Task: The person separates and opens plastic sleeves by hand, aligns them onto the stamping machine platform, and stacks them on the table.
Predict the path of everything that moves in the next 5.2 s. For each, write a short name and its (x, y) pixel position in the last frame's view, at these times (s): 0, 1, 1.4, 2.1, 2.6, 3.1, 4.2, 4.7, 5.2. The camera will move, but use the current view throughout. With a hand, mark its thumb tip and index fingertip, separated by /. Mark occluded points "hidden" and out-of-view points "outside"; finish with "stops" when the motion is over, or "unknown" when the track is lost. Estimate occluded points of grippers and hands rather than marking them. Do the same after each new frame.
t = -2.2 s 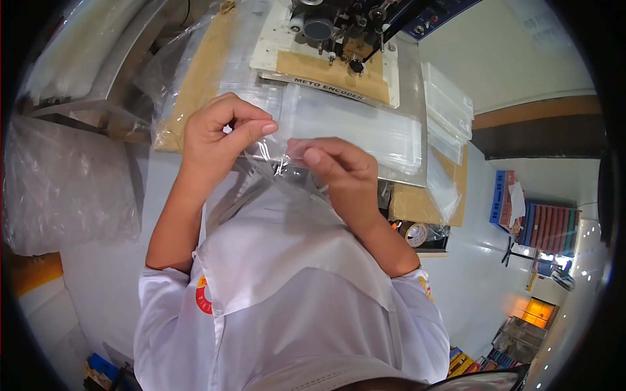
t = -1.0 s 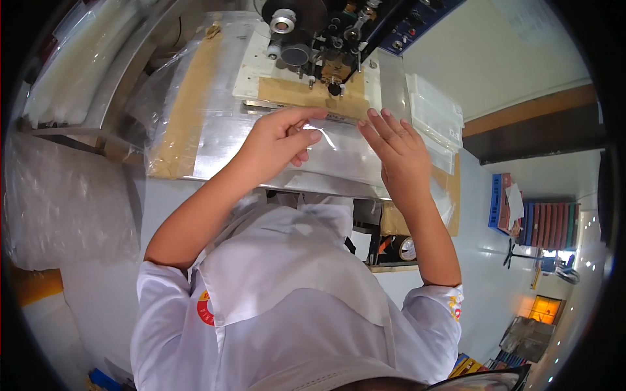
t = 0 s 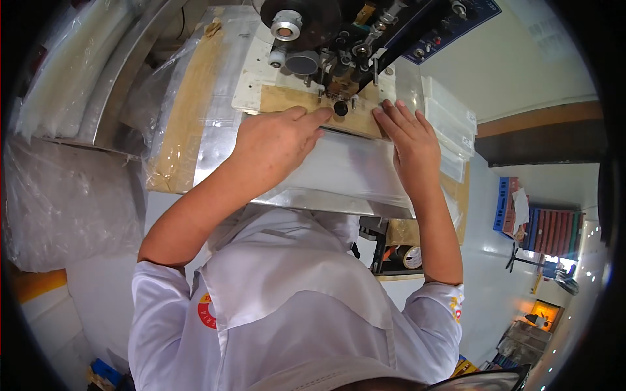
clear plastic sleeve: (333, 123) (375, 218) (378, 218) (442, 240) (424, 229) (426, 231) (436, 196) (452, 215) (452, 215)
clear plastic sleeve: hidden hidden hidden hidden hidden hidden (373, 175) (369, 175) (331, 167)
left hand: (316, 136)/(327, 113) (367, 204)/(383, 174) (365, 201)/(381, 173) (446, 217)/(453, 200) (437, 210)/(442, 198) (438, 212)/(442, 201) (306, 186)/(323, 160) (296, 196)/(317, 180) (276, 201)/(292, 192)
right hand: (402, 133)/(380, 109) (415, 201)/(400, 180) (414, 205)/(397, 192) (456, 258)/(452, 245) (449, 234)/(441, 224) (449, 237)/(443, 225) (439, 180)/(438, 172) (473, 191)/(477, 183) (379, 186)/(373, 168)

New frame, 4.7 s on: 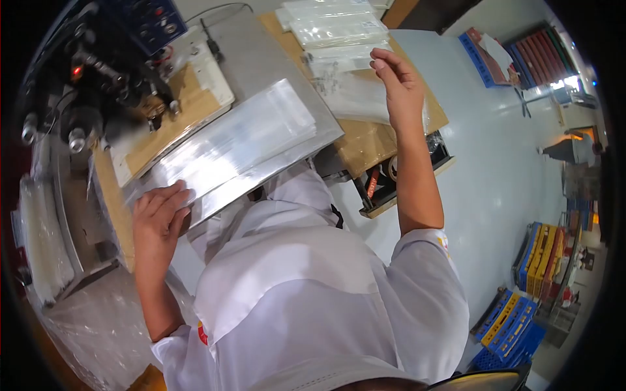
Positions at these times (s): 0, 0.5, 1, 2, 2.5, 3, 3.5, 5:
clear plastic sleeve: (235, 147) (199, 169) (168, 269) (149, 303) (137, 261) (138, 270) (124, 262) (171, 235)
left hand: (185, 214)/(185, 192) (172, 230)/(171, 217) (126, 300)/(96, 306) (130, 320)/(133, 325) (101, 270)/(97, 265) (108, 270)/(104, 265) (106, 252)/(103, 256) (135, 231)/(129, 229)
right hand: (375, 63)/(375, 52) (169, 179)/(158, 170) (103, 264)/(113, 265) (127, 302)/(121, 299) (132, 246)/(125, 243) (127, 256)/(126, 258) (129, 253)/(128, 253) (146, 214)/(143, 212)

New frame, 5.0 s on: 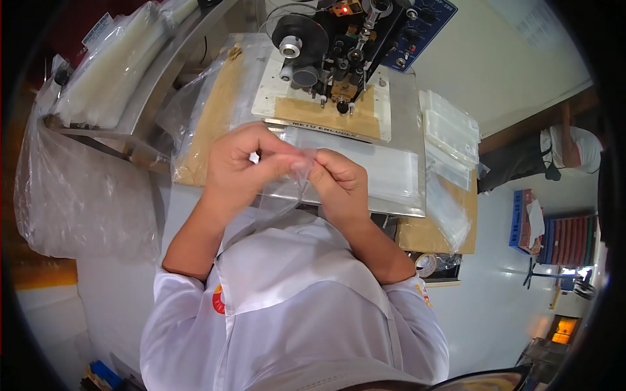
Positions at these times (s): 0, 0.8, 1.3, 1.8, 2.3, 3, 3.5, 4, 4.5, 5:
clear plastic sleeve: (284, 191) (252, 182) (264, 179) (276, 189) (276, 197) (278, 192) (276, 194) (282, 177) (291, 179) (310, 194)
left hand: (296, 165)/(293, 159) (224, 155)/(226, 143) (256, 151)/(249, 147) (268, 150)/(277, 151) (267, 153)/(276, 153) (269, 154)/(283, 144) (270, 157)/(284, 147) (265, 152)/(275, 132) (271, 181)/(275, 173) (272, 190)/(269, 174)
right hand: (308, 162)/(297, 156) (279, 184)/(269, 175) (304, 161)/(294, 158) (313, 148)/(297, 162) (306, 167)/(289, 174) (314, 160)/(296, 169) (314, 173)/(292, 176) (310, 170)/(307, 168) (324, 160)/(320, 157) (349, 192)/(341, 182)

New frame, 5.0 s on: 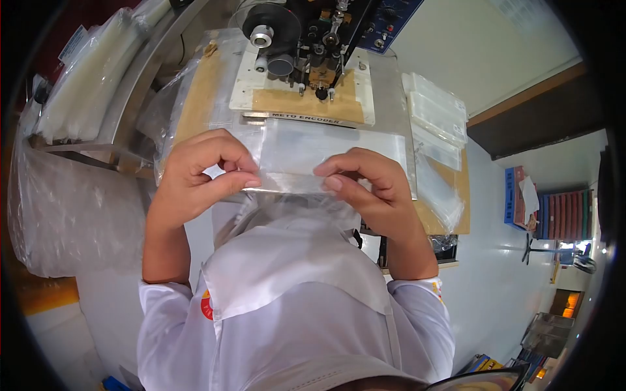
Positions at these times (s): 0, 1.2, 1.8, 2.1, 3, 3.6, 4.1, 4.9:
clear plastic sleeve: (291, 186) (316, 131) (322, 128) (320, 116) (445, 149) (436, 187) (480, 202) hidden
clear plastic sleeve: hidden hidden hidden hidden (350, 154) (354, 159) (338, 171) (233, 195)
left hand: (252, 185)/(247, 169) (279, 145)/(286, 132) (287, 146)/(294, 129) (300, 141)/(308, 119) (291, 166)/(305, 133) (275, 162)/(283, 152) (262, 159)/(289, 156) (233, 203)/(238, 198)
right hand: (333, 180)/(323, 170) (364, 157)/(353, 140) (368, 144)/(358, 130) (368, 129)/(355, 117) (461, 124)/(455, 113) (426, 189)/(432, 183) (415, 175)/(417, 143) (236, 172)/(227, 163)

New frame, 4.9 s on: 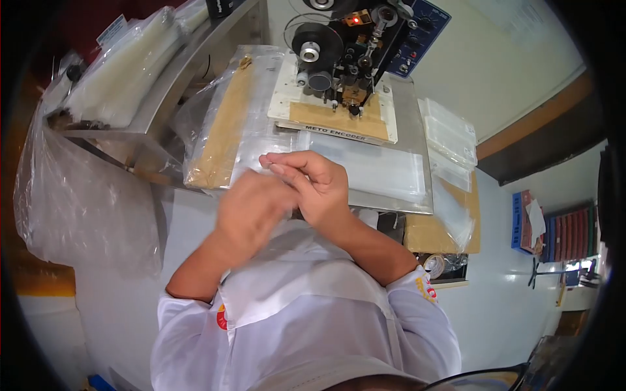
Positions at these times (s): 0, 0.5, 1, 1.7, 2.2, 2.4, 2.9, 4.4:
clear plastic sleeve: (274, 191) (272, 200) (265, 184) (353, 153) (353, 129) (355, 126) (360, 129) (448, 199)
left hand: (279, 194)/(285, 189) (263, 199)/(263, 192) (254, 165)/(253, 152) (322, 156)/(326, 140) (330, 144)/(338, 130) (334, 140)/(342, 127) (333, 146)/(342, 127) (253, 197)/(244, 192)
right hand: (279, 169)/(272, 160) (272, 175)/(264, 169) (296, 168)/(287, 163) (403, 171)/(386, 146) (402, 147)/(384, 130) (405, 142)/(387, 125) (410, 139)/(393, 125) (299, 215)/(289, 208)

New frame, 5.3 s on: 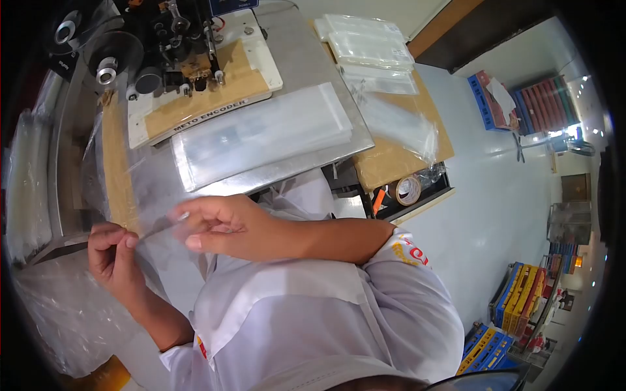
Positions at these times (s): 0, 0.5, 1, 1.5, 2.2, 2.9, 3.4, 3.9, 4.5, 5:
clear plastic sleeve: (166, 239) (184, 239) (168, 226) (214, 122) (217, 100) (404, 123) (402, 131) stops
clear plastic sleeve: hidden hidden hidden hidden hidden (236, 141) (245, 144) (173, 259) (192, 260) (168, 242)
left hand: (130, 233)/(122, 234) (173, 245)/(161, 241) (128, 223)/(121, 218) (185, 154)/(181, 137) (197, 131)/(191, 107) (177, 175)/(158, 148) (167, 182)/(150, 153) (133, 266)/(122, 259) (195, 282)/(193, 282) (134, 220)/(134, 222)
right hand: (191, 233)/(179, 235) (202, 224)/(192, 219) (223, 228)/(202, 208) (285, 93)/(260, 79) (282, 80)/(258, 65) (383, 122)/(389, 107) (364, 75)/(373, 53) (193, 246)/(169, 229) (188, 243)/(178, 238) (194, 195)/(181, 192)

